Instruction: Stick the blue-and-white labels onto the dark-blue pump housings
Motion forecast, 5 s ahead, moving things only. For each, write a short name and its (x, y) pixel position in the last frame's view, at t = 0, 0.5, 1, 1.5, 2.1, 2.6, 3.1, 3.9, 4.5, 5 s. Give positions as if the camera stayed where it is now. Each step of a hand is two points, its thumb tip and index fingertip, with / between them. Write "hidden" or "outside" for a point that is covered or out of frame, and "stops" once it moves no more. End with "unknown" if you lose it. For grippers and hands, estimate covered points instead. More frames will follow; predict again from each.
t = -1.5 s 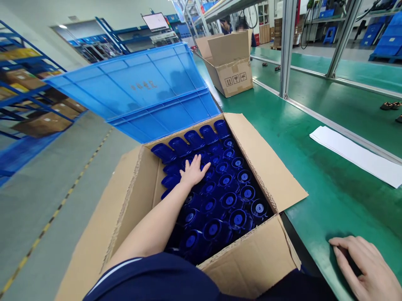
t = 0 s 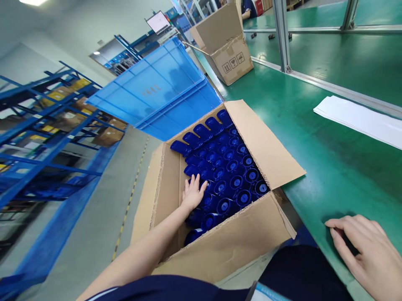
left hand: (206, 182)/(199, 175) (210, 181)/(203, 171) (212, 184)/(208, 173) (211, 185)/(209, 175) (204, 177)/(202, 168) (247, 151)/(251, 133) outside unknown
right hand: (331, 237)/(327, 229) (331, 236)/(328, 229) (331, 239)/(328, 230) (332, 238)/(329, 230) (332, 237)/(329, 230) (331, 226)/(324, 226) outside outside unknown

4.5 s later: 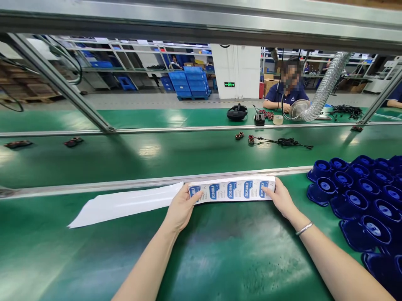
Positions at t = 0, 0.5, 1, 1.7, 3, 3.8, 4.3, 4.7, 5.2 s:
stack of blue-and-white label sheets: (231, 190) (241, 189) (240, 188) (242, 187) (239, 185) stops
left hand: (204, 188)/(201, 181) (213, 190)/(209, 182) (213, 192)/(210, 186) (215, 192)/(209, 177) (214, 186)/(206, 177) (224, 195)/(224, 185) (224, 193)/(225, 187) (223, 192)/(224, 186) (219, 190)/(222, 189)

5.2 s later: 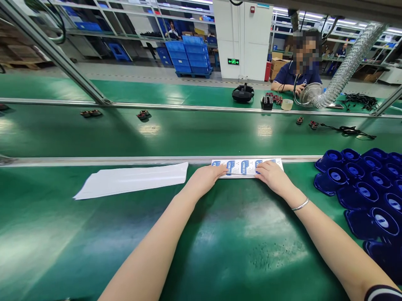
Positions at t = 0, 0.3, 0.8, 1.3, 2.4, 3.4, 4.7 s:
single label strip with white backing: hidden (244, 170) (253, 207) (260, 219) (271, 238) (266, 239) (256, 234)
left hand: (224, 172)/(227, 171) (218, 166)/(226, 167) (233, 220)/(243, 216) unknown
right hand: (256, 176)/(255, 172) (256, 173)/(255, 165) (269, 208)/(268, 192) (263, 228)/(268, 208) (275, 259)/(273, 261) (265, 247)/(270, 253) (280, 242)/(286, 248)

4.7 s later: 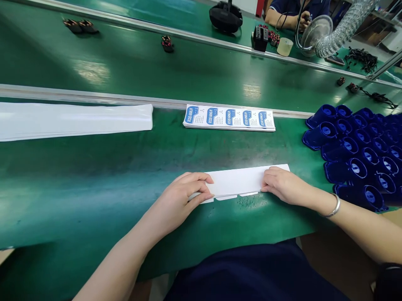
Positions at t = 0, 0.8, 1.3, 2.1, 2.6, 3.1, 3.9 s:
single label strip with white backing: (239, 182) (226, 180) (228, 180) (230, 180) (232, 179) stops
left hand: (209, 191)/(205, 202) (203, 187)/(195, 197) (207, 188)/(197, 196) (204, 188)/(198, 197) (201, 187)/(195, 194) (201, 180)/(188, 190) (200, 175)/(189, 184)
right hand: (262, 189)/(267, 193) (266, 181)/(270, 185) (272, 184)/(279, 189) (270, 181)/(276, 185) (272, 180)/(276, 181) (271, 172)/(278, 175) (267, 169)/(276, 171)

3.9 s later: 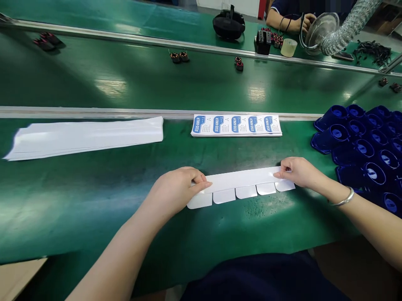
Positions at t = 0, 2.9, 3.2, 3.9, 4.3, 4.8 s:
single label strip with white backing: (240, 185) hidden (234, 153) stops
dark-blue pump housing: (384, 206) (388, 196) (258, 164) (218, 169) (230, 168) (229, 170)
blue-and-white label sticker: hidden outside (245, 128) (257, 161) (262, 167) (258, 170)
right hand: (276, 175)/(285, 177) (397, 208)/outside (272, 174)/(260, 141) (259, 160)/(265, 158) (262, 164)/(266, 160) (252, 173)/(258, 164)

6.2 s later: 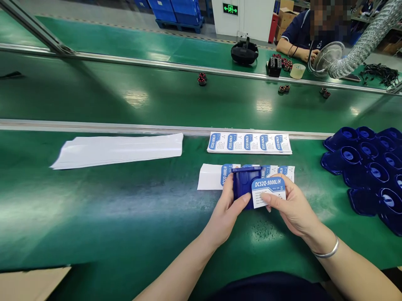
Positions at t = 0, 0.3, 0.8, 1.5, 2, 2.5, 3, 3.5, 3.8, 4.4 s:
left hand: (247, 193)/(239, 171) (247, 191)/(238, 170) (249, 189)/(239, 169) (248, 190)/(239, 168) (255, 195)/(238, 168) (257, 194)/(241, 168) (258, 194)/(242, 168) (241, 179)/(238, 168) (245, 180)/(239, 168) (254, 192)/(243, 170)
right hand: (262, 197)/(267, 189) (261, 195)/(267, 186) (261, 194)/(267, 187) (260, 194)/(267, 187) (261, 194)/(267, 187) (261, 194)/(266, 187) (261, 193)/(267, 187) (256, 197)/(263, 190) (254, 199)/(260, 191) (269, 188)/(268, 184)

